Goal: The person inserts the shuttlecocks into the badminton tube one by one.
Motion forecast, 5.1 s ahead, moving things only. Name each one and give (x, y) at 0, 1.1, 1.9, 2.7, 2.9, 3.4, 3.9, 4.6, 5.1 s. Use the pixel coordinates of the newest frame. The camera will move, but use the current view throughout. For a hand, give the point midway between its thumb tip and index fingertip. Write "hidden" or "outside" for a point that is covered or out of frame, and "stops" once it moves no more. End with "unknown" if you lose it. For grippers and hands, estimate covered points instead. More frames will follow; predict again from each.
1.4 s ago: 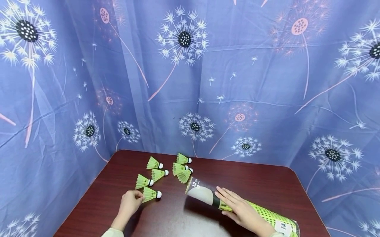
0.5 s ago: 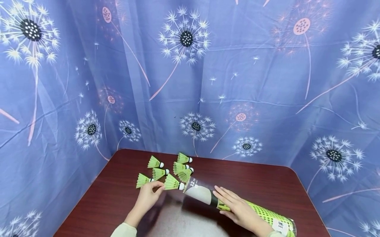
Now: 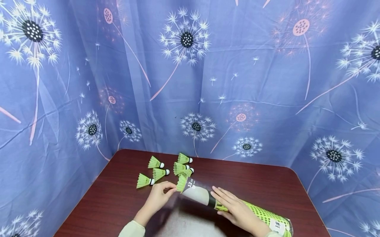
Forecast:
yellow-green shuttlecock: (144, 181) (144, 181) (144, 181) (144, 181) (144, 181) (145, 181) (146, 181) (146, 181) (159, 177)
left hand: (179, 189) (184, 190) (179, 188) (143, 173) (139, 174) (140, 179) (139, 182) (139, 184) (152, 180)

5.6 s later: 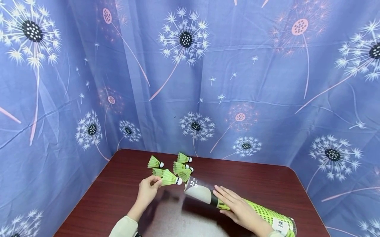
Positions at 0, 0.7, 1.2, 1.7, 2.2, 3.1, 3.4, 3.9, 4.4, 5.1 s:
yellow-green shuttlecock: (170, 178) (181, 182) (183, 183) (185, 184) hidden hidden hidden hidden hidden hidden
left hand: (164, 182) (176, 184) (181, 186) (183, 188) (187, 189) (181, 180) (183, 175) (187, 172) (185, 175) (178, 178)

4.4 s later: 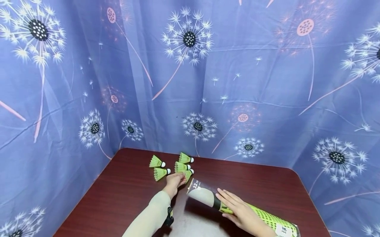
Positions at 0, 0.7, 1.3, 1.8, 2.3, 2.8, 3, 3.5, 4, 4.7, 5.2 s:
yellow-green shuttlecock: (187, 175) (182, 176) (182, 179) (182, 183) (185, 184) (186, 185) (187, 186) hidden hidden hidden hidden
left hand: (187, 175) (179, 178) (176, 180) (178, 185) (183, 188) (185, 190) (187, 190) (189, 191) (186, 189) (159, 174) (159, 172)

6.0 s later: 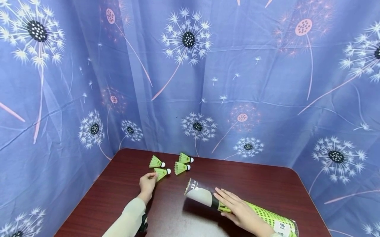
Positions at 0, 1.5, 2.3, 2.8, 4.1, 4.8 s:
yellow-green shuttlecock: (161, 173) (181, 182) (184, 185) (185, 186) hidden hidden
left hand: (159, 175) (177, 184) (182, 188) (183, 188) (184, 186) (175, 173)

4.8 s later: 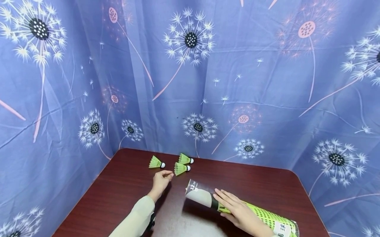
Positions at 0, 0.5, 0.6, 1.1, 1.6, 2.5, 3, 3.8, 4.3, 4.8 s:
yellow-green shuttlecock: (181, 169) (181, 169) (182, 169) (182, 169) (181, 173) (174, 177) (180, 182) (184, 184) stops
left hand: (175, 174) (178, 170) (179, 170) (180, 171) (177, 173) (168, 180) (175, 184) (182, 187) (185, 188) (185, 190)

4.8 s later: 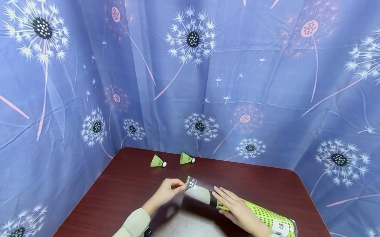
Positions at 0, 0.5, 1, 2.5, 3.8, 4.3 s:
yellow-green shuttlecock: (158, 161) (158, 161) (158, 161) (159, 164) (161, 168) (171, 172)
left hand: (187, 189) (188, 189) (180, 183) (155, 166) (156, 171) (165, 175)

